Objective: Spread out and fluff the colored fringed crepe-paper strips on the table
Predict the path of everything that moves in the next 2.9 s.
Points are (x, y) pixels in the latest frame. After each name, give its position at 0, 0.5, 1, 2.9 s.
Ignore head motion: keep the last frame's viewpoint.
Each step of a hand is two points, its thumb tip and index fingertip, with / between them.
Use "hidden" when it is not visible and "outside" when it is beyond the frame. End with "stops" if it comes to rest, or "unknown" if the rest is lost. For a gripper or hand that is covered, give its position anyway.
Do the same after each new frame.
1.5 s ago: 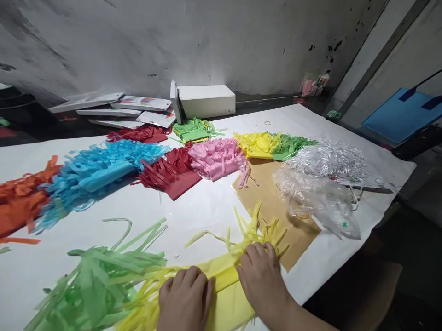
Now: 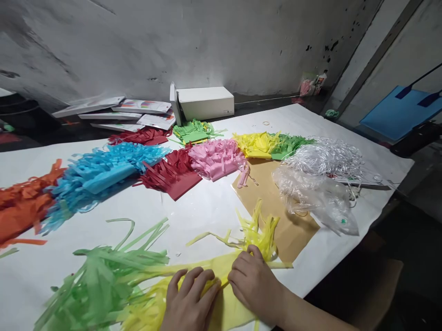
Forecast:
yellow fringed crepe-paper sheet: (224, 287) (226, 284) (229, 282) (333, 237)
left hand: (208, 289)/(219, 286) (211, 288)/(219, 289) (218, 282)/(225, 290) (332, 215)/(333, 207)
right hand: (229, 277)/(233, 286) (244, 273)/(245, 284) (240, 277)/(238, 286) (348, 244)/(339, 244)

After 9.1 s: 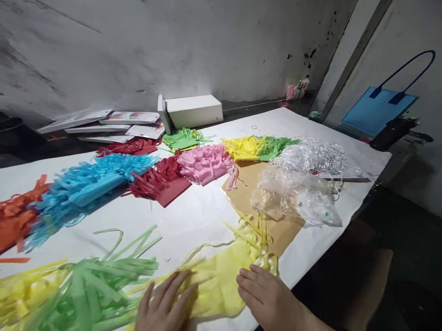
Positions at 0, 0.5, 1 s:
yellow fringed crepe-paper sheet: (218, 280) (226, 285) (228, 274)
right hand: (246, 299)/(234, 293) (249, 305)/(238, 302) (242, 262)/(241, 270)

